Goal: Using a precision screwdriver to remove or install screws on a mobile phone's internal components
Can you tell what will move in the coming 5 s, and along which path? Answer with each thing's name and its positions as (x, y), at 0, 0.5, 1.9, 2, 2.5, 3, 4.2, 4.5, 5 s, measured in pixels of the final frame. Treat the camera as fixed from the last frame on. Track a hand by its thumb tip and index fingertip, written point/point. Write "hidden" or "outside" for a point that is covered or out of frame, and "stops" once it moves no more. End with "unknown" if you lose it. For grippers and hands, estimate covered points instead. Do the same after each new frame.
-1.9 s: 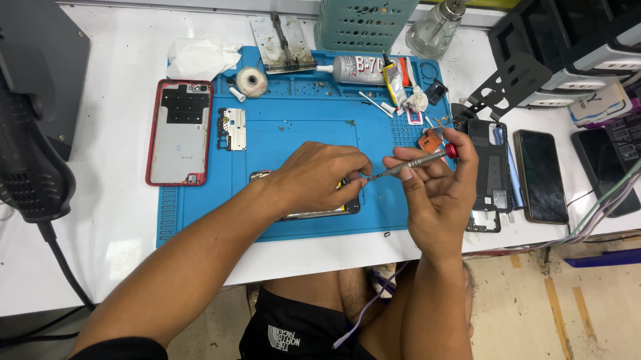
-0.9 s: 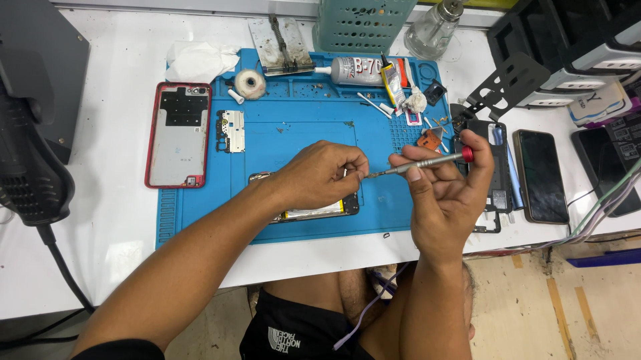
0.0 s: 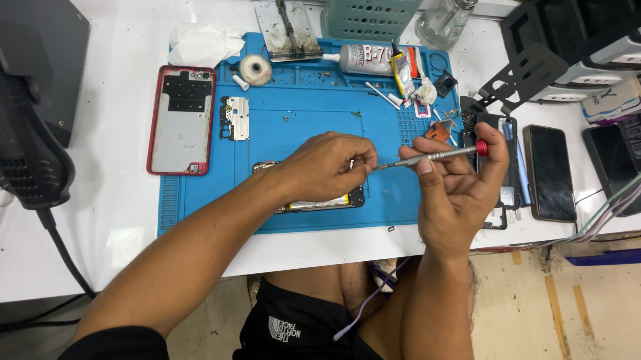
silver precision screwdriver with red cap: (434, 157) (408, 164) (395, 168) (392, 167) (389, 171) (392, 170) (397, 168) (398, 168) (408, 162)
left hand: (368, 168)/(371, 175) (364, 152)/(365, 164) (357, 142)/(360, 159) (358, 142)/(361, 159) (359, 144)/(360, 160) (357, 148)/(355, 163) (355, 152)/(360, 162) (354, 153)/(357, 163) (359, 191)/(363, 186)
right hand: (424, 160)/(477, 128) (397, 169)/(431, 133) (393, 170)/(408, 138) (388, 170)/(403, 134) (382, 174)/(394, 141) (390, 172)/(406, 139) (387, 168)/(410, 140) (390, 167)/(413, 138) (397, 165)/(436, 126)

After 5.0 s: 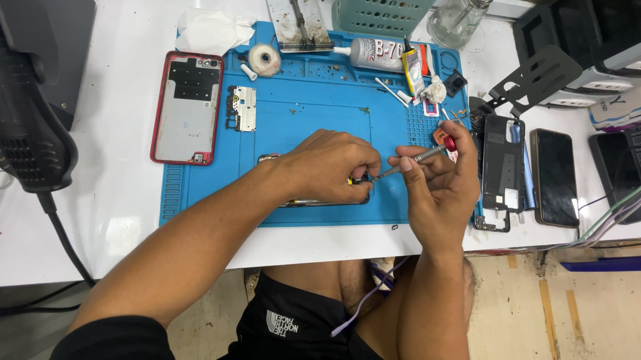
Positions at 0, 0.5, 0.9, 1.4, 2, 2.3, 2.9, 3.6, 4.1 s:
silver precision screwdriver with red cap: (418, 159) (430, 158) (437, 157) (446, 157) (438, 157) (410, 162) (396, 164) (401, 161) (404, 160)
left hand: (366, 186)/(371, 181) (374, 172)/(375, 180) (377, 162)/(377, 178) (375, 159)/(374, 176) (373, 157)/(372, 174) (364, 140)/(369, 157) (358, 140)/(364, 154) stops
right hand: (406, 161)/(448, 123) (420, 155)/(471, 122) (429, 154)/(484, 123) (441, 153)/(501, 129) (430, 154)/(488, 127) (399, 162)/(442, 127) (386, 172)/(417, 131) (386, 168)/(418, 131) (391, 164)/(422, 128)

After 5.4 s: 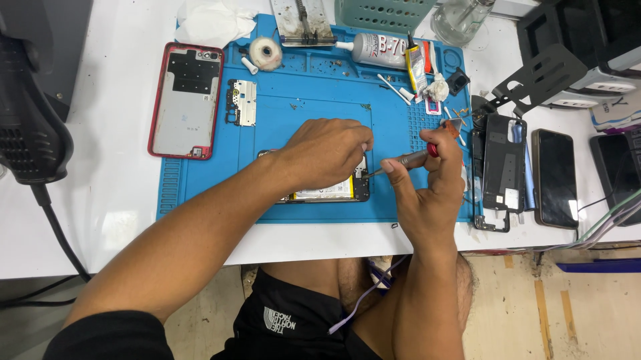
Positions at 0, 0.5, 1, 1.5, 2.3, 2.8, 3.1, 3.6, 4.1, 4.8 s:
silver precision screwdriver with red cap: (407, 161) (401, 161) (397, 161) (398, 161) (438, 152) (440, 154) (449, 154) (446, 153) (440, 155) (417, 156)
left hand: (360, 141)/(365, 149) (360, 142)/(363, 152) (359, 141)/(362, 152) (364, 154)/(369, 157) (376, 165)/(379, 168) (373, 158)/(379, 166) (373, 159)/(380, 164) (373, 162)/(379, 168) (372, 163)/(378, 166) (360, 154)/(375, 154)
right hand: (391, 161)/(426, 134) (386, 166)/(412, 135) (387, 166)/(412, 131) (382, 165)/(412, 132) (423, 148)/(481, 120) (428, 150)/(488, 125) (443, 146)/(500, 132) (437, 146)/(495, 129) (428, 148)/(485, 129) (404, 152)/(447, 125)

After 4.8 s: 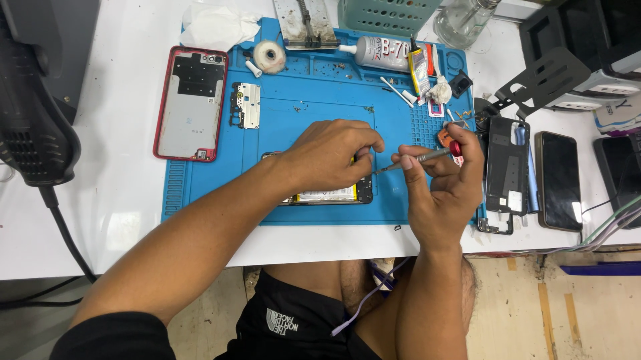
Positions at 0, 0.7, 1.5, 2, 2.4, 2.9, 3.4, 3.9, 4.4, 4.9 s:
silver precision screwdriver with red cap: (421, 159) (410, 158) (415, 157) (415, 156) (415, 158) (414, 160) (417, 161) (411, 160) (405, 160) (405, 158)
left hand: (364, 156)/(378, 156) (361, 153)/(373, 153) (356, 149)/(354, 153) stops
right hand: (407, 155)/(451, 128) (400, 168)/(434, 128) (404, 157)/(437, 129) (408, 157)/(435, 127) (402, 157)/(441, 135) (401, 156)/(440, 134) (399, 157)/(438, 137) (393, 159)/(426, 135) (391, 159)/(423, 130) (391, 162)/(421, 128)

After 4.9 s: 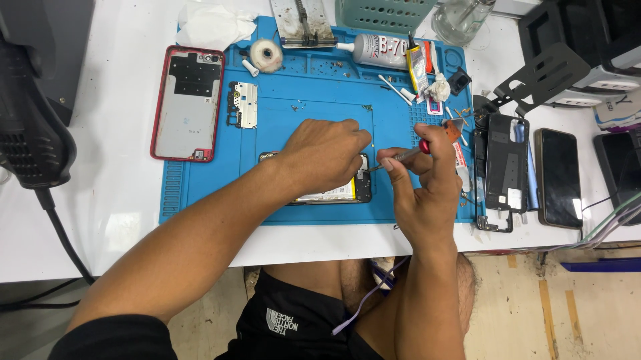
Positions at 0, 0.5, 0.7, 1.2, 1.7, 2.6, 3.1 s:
silver precision screwdriver with red cap: (403, 157) (415, 153) (418, 153) (428, 153) (436, 153) (451, 154) (450, 154)
left hand: (353, 152)/(356, 153) (363, 166)/(367, 167) (365, 167)/(367, 167) (370, 165)/(364, 168) (377, 153)/(365, 160) (373, 156)/(381, 158) (374, 156)/(381, 162)
right hand: (389, 161)/(419, 126) (402, 156)/(445, 117) (407, 157)/(451, 118) (414, 154)/(465, 120) (423, 152)/(484, 124) (444, 149)/(503, 131) (442, 149)/(500, 130)

